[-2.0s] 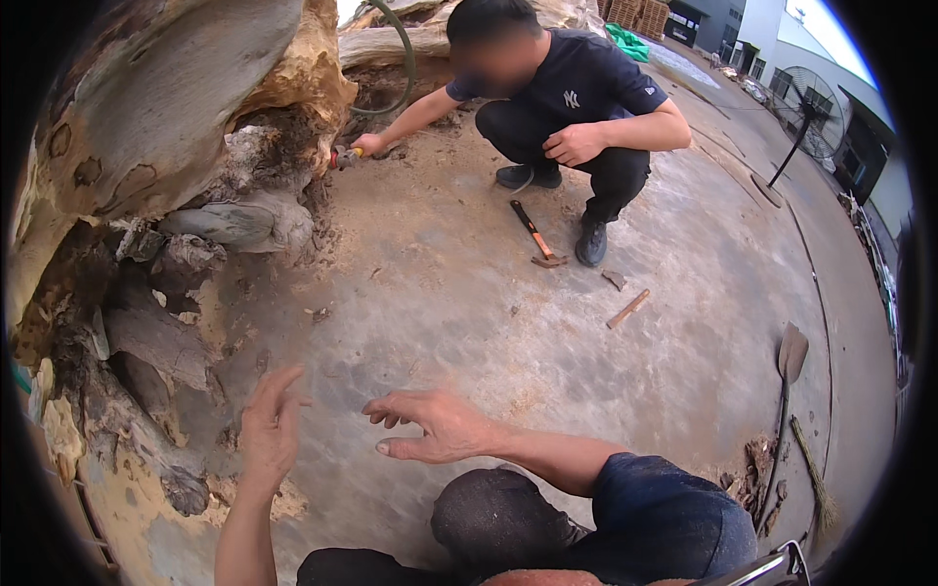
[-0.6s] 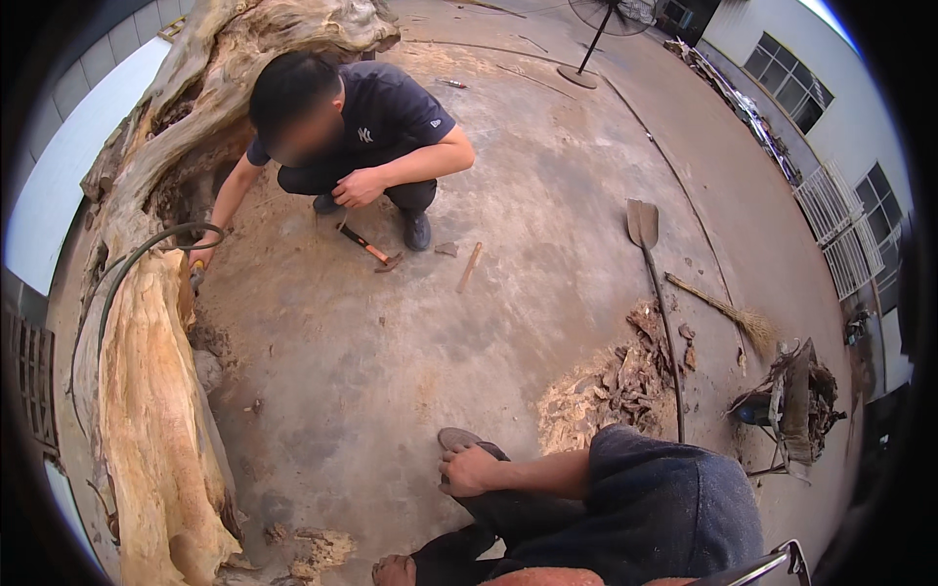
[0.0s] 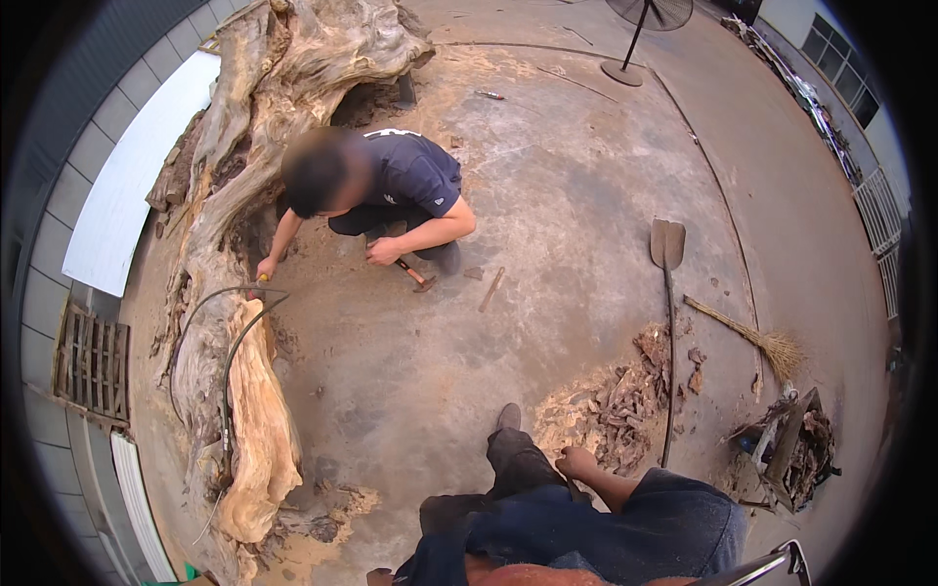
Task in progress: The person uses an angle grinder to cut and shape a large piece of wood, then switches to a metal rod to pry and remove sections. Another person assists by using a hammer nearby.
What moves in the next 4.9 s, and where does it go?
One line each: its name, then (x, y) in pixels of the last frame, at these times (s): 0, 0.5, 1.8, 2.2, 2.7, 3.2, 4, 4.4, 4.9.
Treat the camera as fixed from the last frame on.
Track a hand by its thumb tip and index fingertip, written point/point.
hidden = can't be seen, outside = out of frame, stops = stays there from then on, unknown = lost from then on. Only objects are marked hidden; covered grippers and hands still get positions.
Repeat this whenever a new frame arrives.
long metal pry rod: (577, 85) (577, 85) (577, 85) (577, 85) (577, 85) (571, 90) (610, 80) (610, 101) (626, 142)
left hand: (394, 553)/(390, 548) (445, 492)/(450, 493) (583, 202)/(579, 212) (568, 60)/(566, 66) (645, 110)/(647, 116) (657, 106)/(659, 113) (691, 117)/(690, 125) (662, 127)/(660, 135) (632, 158)/(626, 149)
right hand: (558, 462)/(561, 453) (620, 355)/(620, 349) (659, 105)/(661, 111) (632, 70)/(635, 75) (605, 84)/(607, 87) (598, 102)/(597, 101) (635, 71)/(634, 72) (621, 69)/(620, 71) (612, 86)/(613, 92)

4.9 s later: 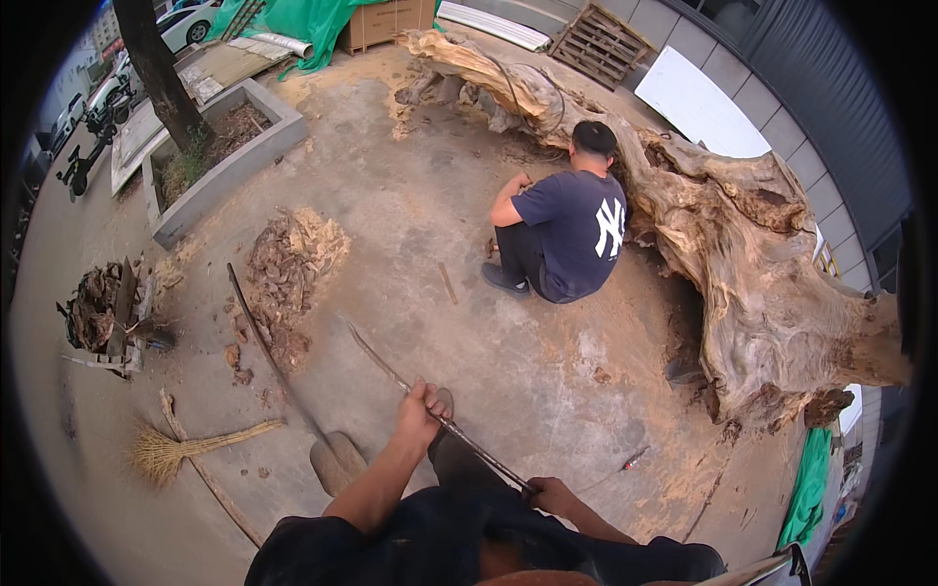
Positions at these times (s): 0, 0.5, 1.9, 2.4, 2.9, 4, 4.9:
long metal pry rod: (443, 420) (402, 267) (389, 118) (391, 110) (406, 113) (426, 122) (434, 103)
left hand: (418, 379)/(432, 387) (319, 264)/(331, 275) (350, 72)/(354, 71) (382, 80)/(382, 84) (407, 97)/(403, 106) (423, 91)/(422, 97) (426, 75)/(424, 79)
right hand: (527, 498)/(519, 494) (418, 274)/(416, 276) (373, 108)/(372, 111) (372, 105)/(370, 109) (384, 113)/(382, 117) (390, 124)/(393, 134) (384, 110)/(389, 115)

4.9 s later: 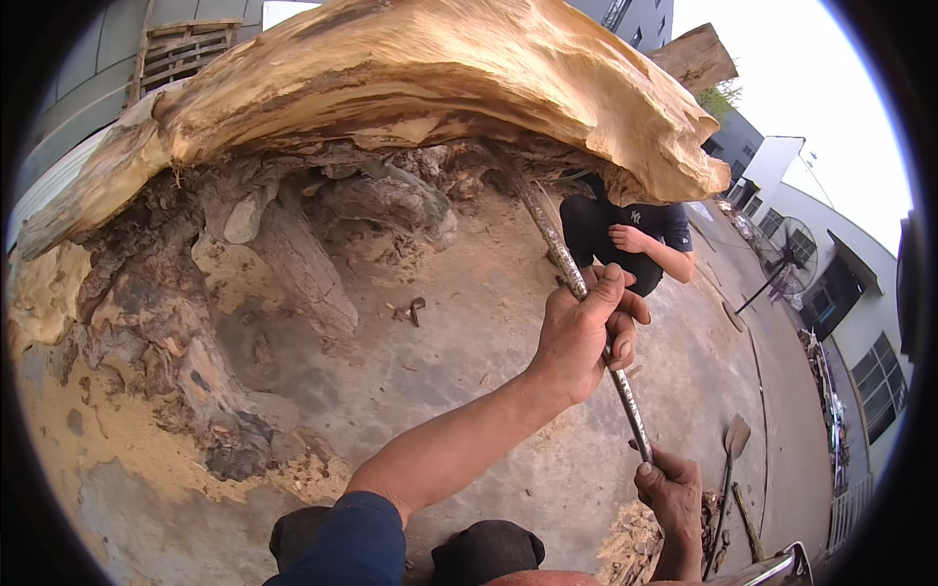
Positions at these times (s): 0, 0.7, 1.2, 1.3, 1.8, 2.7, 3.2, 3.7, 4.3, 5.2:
long metal pry rod: (589, 308) (665, 270) (605, 304) (602, 296) (593, 295) (629, 326) (641, 337) (643, 312) (620, 317) (626, 304)
left hand: (611, 266)/(626, 283) (428, 163)/(433, 143) (441, 160)/(440, 141) (473, 187)/(473, 170) (555, 242)/(581, 214) (457, 273)/(477, 274) (401, 101)/(442, 3) outside outside outside
right hand: (635, 466)/(634, 446) (753, 411)/(759, 390) (671, 436)/(674, 409) (674, 429)/(676, 401) (678, 421)/(684, 393) (656, 347)/(659, 323) (658, 382)/(664, 376) (652, 338)/(653, 330) (625, 342)/(632, 336) (639, 336)/(646, 329)

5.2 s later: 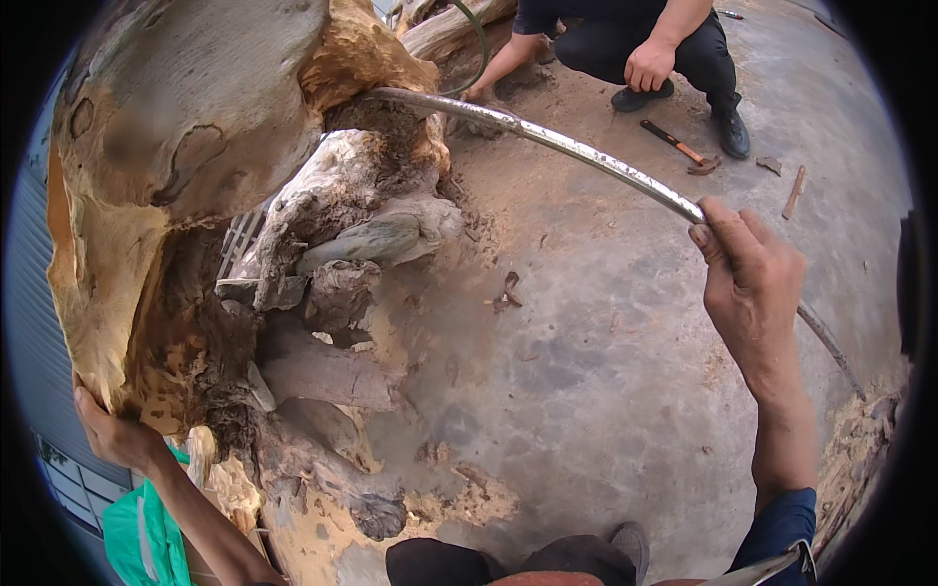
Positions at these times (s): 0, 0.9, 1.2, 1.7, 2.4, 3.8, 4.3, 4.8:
long metal pry rod: (639, 179) (648, 104) (577, 267) (632, 327) (669, 249) (703, 59) (688, 212) (715, 138)
left hand: (79, 394)/(75, 366) (83, 391)/(80, 358) (184, 458)/(142, 436) (548, 275)/(600, 291) (527, 139)/(563, 176) (511, 25)/(563, 19) (512, 104)/(549, 114) (502, 67)/(548, 80)
right hand: (710, 220)/(713, 198) (610, 100)/(598, 91) (595, 285)/(605, 271) (730, 414)/(739, 391) (776, 525)/(779, 517) unknown

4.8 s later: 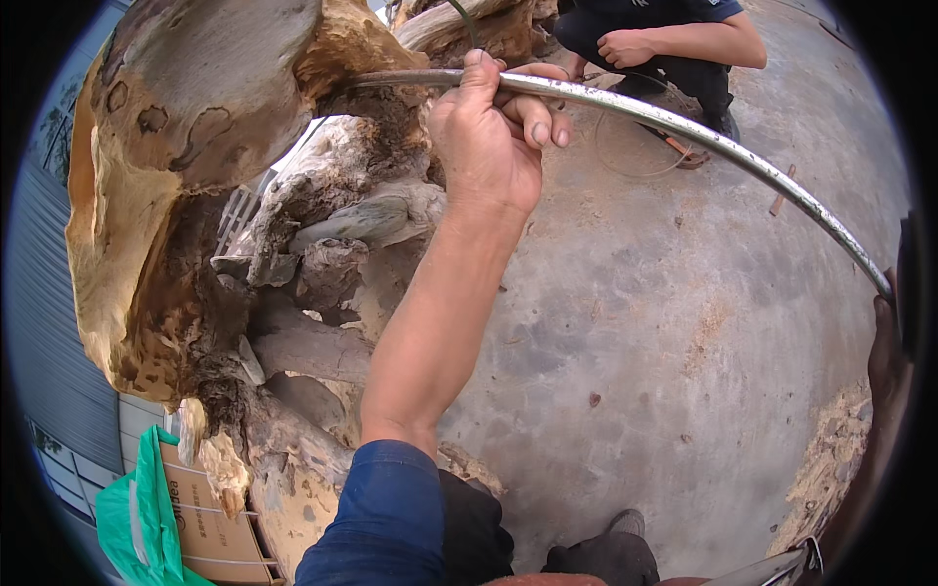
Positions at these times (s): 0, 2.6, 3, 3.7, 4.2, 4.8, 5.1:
long metal pry rod: (674, 122) (597, 170) (592, 75) (607, 115) (612, 151) (618, 203) (607, 246)
pale curved wood chunk: hidden hidden hidden hidden hidden (478, 277) (512, 323)
left hand: (472, 62)/(512, 73) (355, 124)/(348, 132) (332, 91)/(297, 110) (324, 114)/(313, 116) (326, 128)/(310, 117) (386, 197)/(389, 190) (482, 189)/(513, 217)
right hand: (878, 314)/(884, 284) (758, 231)/(740, 175) (777, 114)/(755, 74) (780, 176)/(758, 125) unknown

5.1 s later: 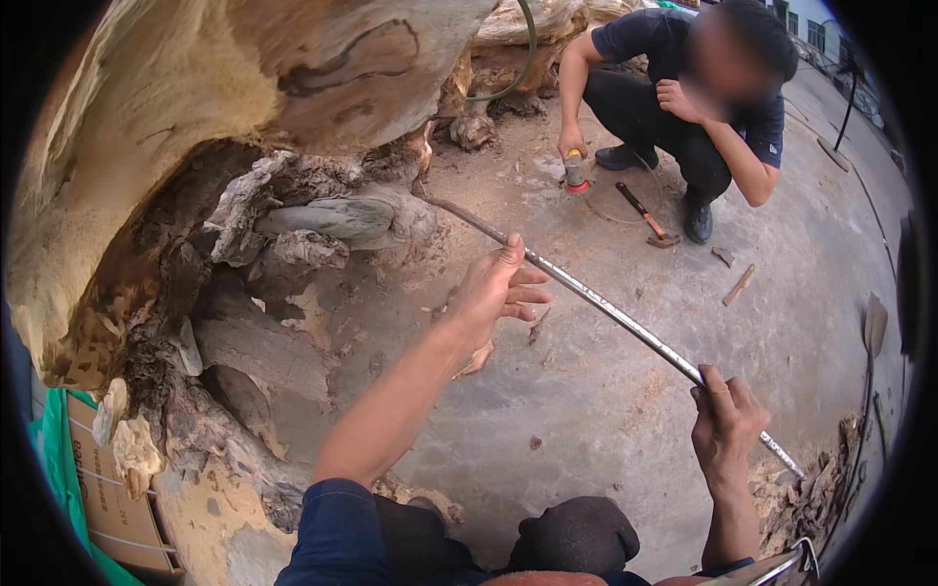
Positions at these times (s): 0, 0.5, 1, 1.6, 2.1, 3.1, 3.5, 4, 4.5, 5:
long metal pry rod: (623, 319) (607, 310) (606, 288) (745, 161) (617, 201) (620, 238) (685, 200) (723, 163) (759, 152) (757, 164)
left hand: (516, 232)/(530, 264) (540, 187)/(578, 210) (521, 160)/(574, 189) (579, 51)/(619, 72) (529, 134)/(560, 150) (586, 176)/(607, 200) (602, 118)/(634, 146) (427, 82)/(457, 94) (419, 73)/(436, 61) (440, 75)/(453, 70)
right hand: (701, 391)/(708, 368) (659, 434)/(650, 441) (661, 436)/(655, 437) (878, 312)/(879, 301) (756, 316)/(765, 312) (698, 418)/(693, 415) (796, 368)/(794, 362) (846, 339)/(848, 322) (874, 316)/(874, 302) (871, 332)/(875, 313)

